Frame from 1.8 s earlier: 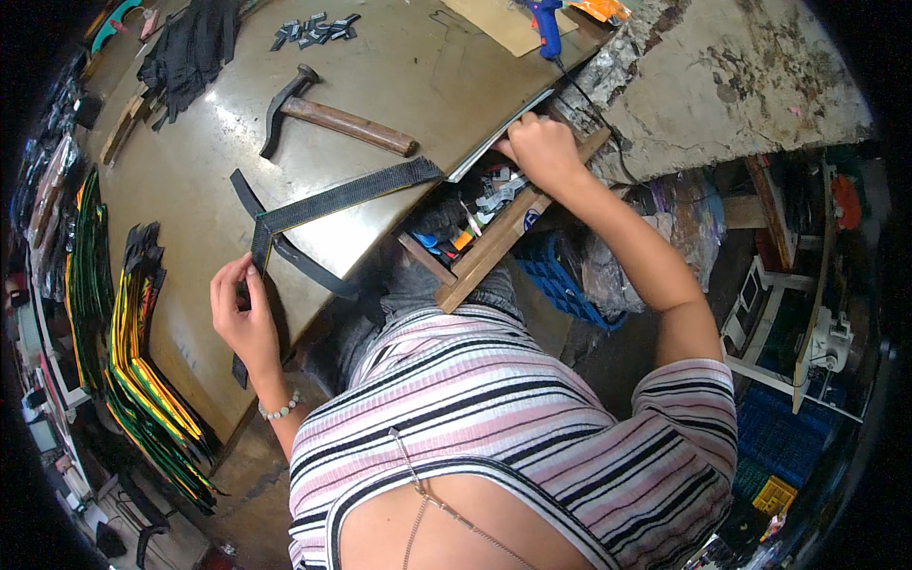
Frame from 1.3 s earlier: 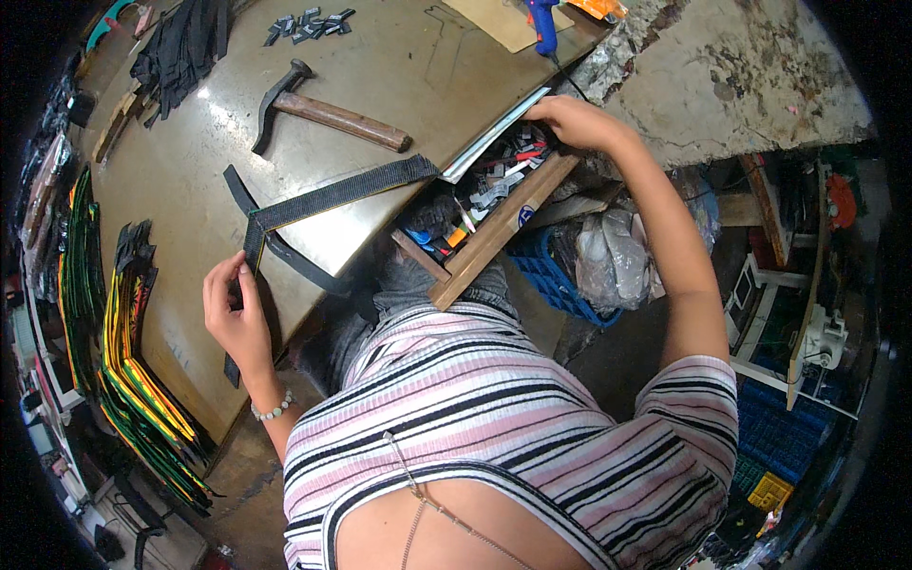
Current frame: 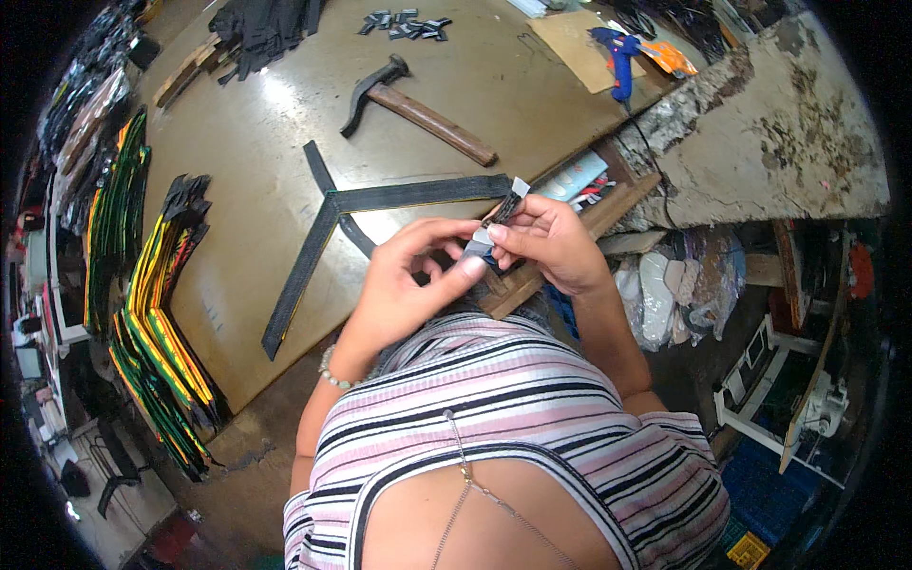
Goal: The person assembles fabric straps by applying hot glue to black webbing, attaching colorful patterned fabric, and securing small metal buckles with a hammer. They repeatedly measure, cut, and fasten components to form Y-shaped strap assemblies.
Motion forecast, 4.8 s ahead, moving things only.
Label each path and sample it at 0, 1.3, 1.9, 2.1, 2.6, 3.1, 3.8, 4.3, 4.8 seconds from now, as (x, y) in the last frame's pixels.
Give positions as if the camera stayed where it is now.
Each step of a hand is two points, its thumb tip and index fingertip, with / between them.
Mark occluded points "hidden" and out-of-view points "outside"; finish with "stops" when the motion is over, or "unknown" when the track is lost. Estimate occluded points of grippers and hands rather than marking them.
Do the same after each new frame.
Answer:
blue hot glue gun: (620, 53) (620, 53) (620, 53) (620, 53) (632, 52) (402, 134) (386, 169) (408, 197) (594, 41)
small white label: (482, 245) (346, 287) (358, 279) (357, 274) (343, 246) (356, 243) (354, 244) (353, 243) (315, 229)
left hand: (469, 256)/(468, 226) (333, 289)/(326, 276) (324, 270)/(357, 280) (342, 273)/(358, 277) (334, 255)/(328, 251) (346, 247)/(341, 245) (343, 246)/(337, 241) (341, 247)/(337, 241) (304, 243)/(311, 239)
right hand: (496, 236)/(486, 226) (514, 178)/(518, 202) (382, 277)/(358, 271) (382, 253)/(349, 249) (625, 61)/(658, 67) (412, 141)/(419, 100) (402, 188)/(406, 144) (427, 195)/(431, 161) (575, 73)/(597, 76)

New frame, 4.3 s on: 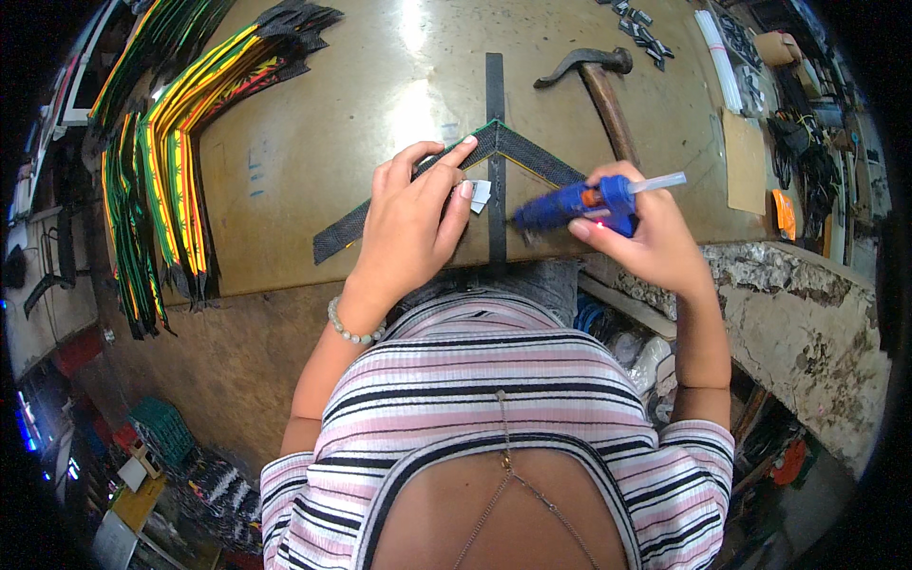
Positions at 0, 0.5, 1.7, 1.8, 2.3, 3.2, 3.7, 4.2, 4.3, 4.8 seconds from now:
blue hot glue gun: (584, 205) (767, 184) stops
wooden-handled hammer: (606, 107) (606, 107) (606, 107) (606, 107) (606, 107) (606, 107) (606, 107) (606, 107) (606, 107) (627, 105)
small white label: (479, 195) (469, 165) (487, 185) (489, 166) (485, 144) (491, 144) (484, 147) stops
left hand: (465, 191)/(461, 180) (450, 174)/(453, 170) (468, 184)/(463, 178) (474, 168)/(464, 163) (473, 146)/(458, 144) (476, 153)/(471, 144) (480, 152)/(471, 144) (498, 155)/(497, 126) (496, 154)/(497, 126) (471, 155)/(462, 133)
right hand: (591, 211)/(606, 177) (736, 189)/(742, 198) (497, 185)/(493, 177) (502, 167)/(504, 161) (497, 145)/(512, 145) (529, 184)/(506, 160) (506, 122)/(498, 110) (590, 28)/(593, 14) (623, 64)/(637, 56) (628, 109)/(643, 112)

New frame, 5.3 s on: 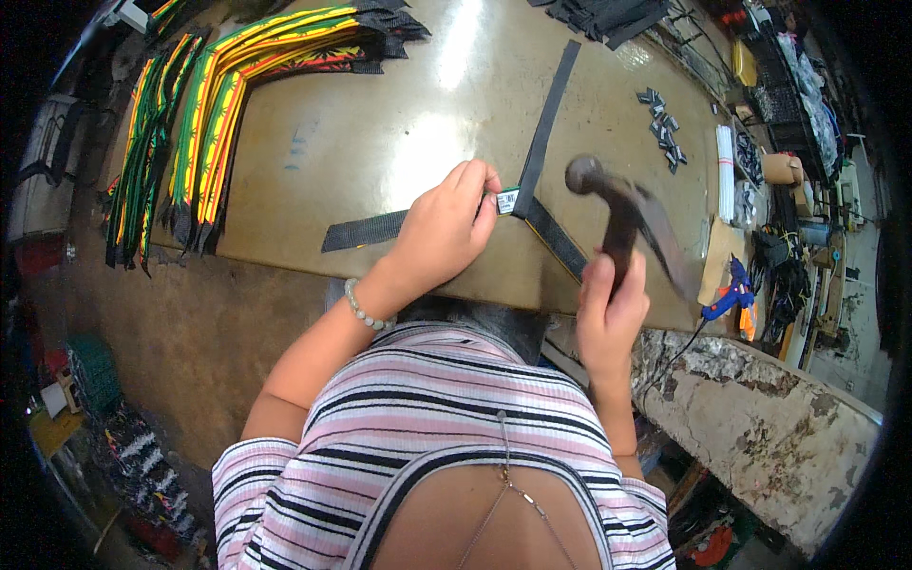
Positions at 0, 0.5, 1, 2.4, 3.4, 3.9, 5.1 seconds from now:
Y-shaped black strap assembly: (523, 204) (525, 202) (539, 246) (710, 79) stops
wooden-handled hammer: (620, 235) (654, 232) (652, 255) stops
handful of small buckles: hidden hidden hidden hidden (726, 144) (778, 147) (647, 132)
left hand: (492, 198)/(489, 185) (515, 219)/(510, 189) (525, 271)/(521, 233) (422, 195)/(425, 169) (416, 196)/(417, 171) stops
right hand: (585, 257)/(588, 245) (647, 249)/(662, 242) (544, 263)/(546, 249) (668, 111)/(667, 109) (724, 139)/(737, 145) (771, 139)/(777, 142) (737, 224)/(738, 188)

